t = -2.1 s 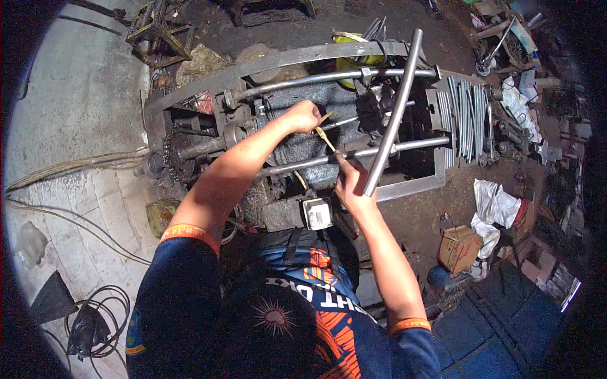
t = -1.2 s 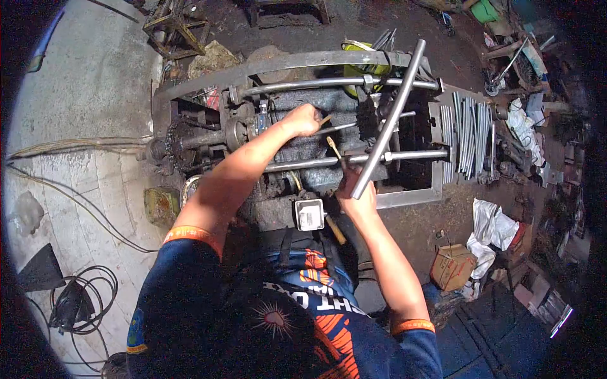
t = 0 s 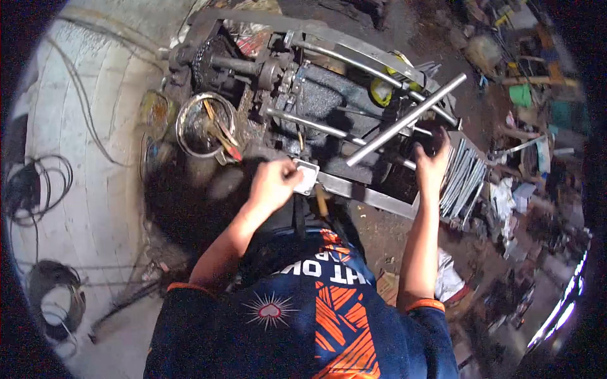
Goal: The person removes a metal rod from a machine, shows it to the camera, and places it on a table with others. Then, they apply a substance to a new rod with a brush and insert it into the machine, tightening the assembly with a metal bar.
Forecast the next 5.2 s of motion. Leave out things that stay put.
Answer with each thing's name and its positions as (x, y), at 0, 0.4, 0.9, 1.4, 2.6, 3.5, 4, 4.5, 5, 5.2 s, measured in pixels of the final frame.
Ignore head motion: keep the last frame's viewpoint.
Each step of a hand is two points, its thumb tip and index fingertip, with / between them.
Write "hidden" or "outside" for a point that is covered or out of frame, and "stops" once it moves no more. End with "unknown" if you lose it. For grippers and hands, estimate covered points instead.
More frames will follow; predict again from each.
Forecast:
long steel T-handle bar: (408, 119) (403, 111) (401, 117) (387, 110) (375, 96) (367, 107) (375, 120) stops
left hand: (303, 171)/(295, 176) (328, 212)/(320, 220) (338, 161)/(327, 150) (371, 135)/(345, 134) (345, 127)/(321, 125) (335, 135)/(328, 133) (333, 129)/(321, 131) (328, 133)/(324, 129) stops
right hand: (419, 145)/(440, 128) (396, 112)/(406, 106) (391, 106)/(401, 101) (379, 101)/(388, 102) (361, 95)/(370, 96) (360, 96)/(372, 91) (364, 99)/(371, 95) stops

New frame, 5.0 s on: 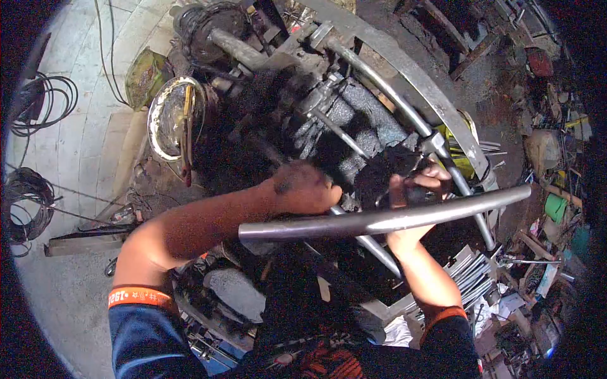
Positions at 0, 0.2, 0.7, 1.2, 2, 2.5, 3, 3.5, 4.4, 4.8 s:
long steel T-handle bar: (387, 221) (387, 219) (400, 197) (408, 212) (413, 214) (413, 205) (411, 210) (411, 212) (412, 206) (414, 208)
brown switch lever handle: (269, 271) (269, 271) (269, 271) (269, 271) (270, 269) (283, 253) (280, 259) (271, 269) stops
left hand: (321, 199)/(317, 193) (321, 198)/(317, 191) (330, 194)/(323, 190) (251, 266)/(247, 260) (274, 280)/(274, 283) (281, 274)/(283, 243) (282, 278)/(292, 269) (275, 292)/(280, 284) (277, 288)/(270, 286) (270, 278)/(270, 286)
right hand: (389, 178)/(408, 184) (390, 179)/(405, 183) (390, 185)/(419, 169) (410, 241)/(440, 197) (381, 245)/(427, 193) (362, 207)/(442, 168) (363, 211)/(445, 171) (363, 210)/(446, 173) (373, 207)/(415, 176) (368, 215)/(403, 176)

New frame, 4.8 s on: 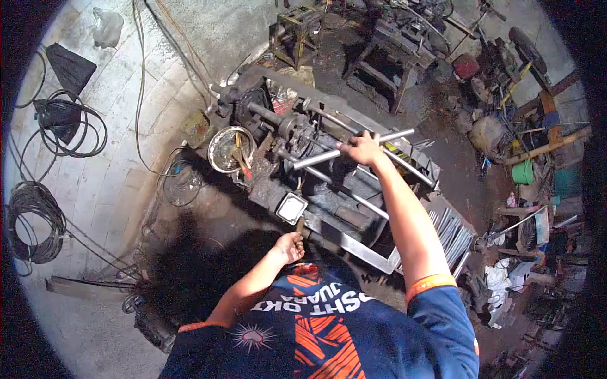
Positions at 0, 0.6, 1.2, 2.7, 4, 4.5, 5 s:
right hand: (338, 148)/(349, 143) (339, 145)/(350, 144) (347, 140)/(353, 137) (349, 136)/(356, 138) stops

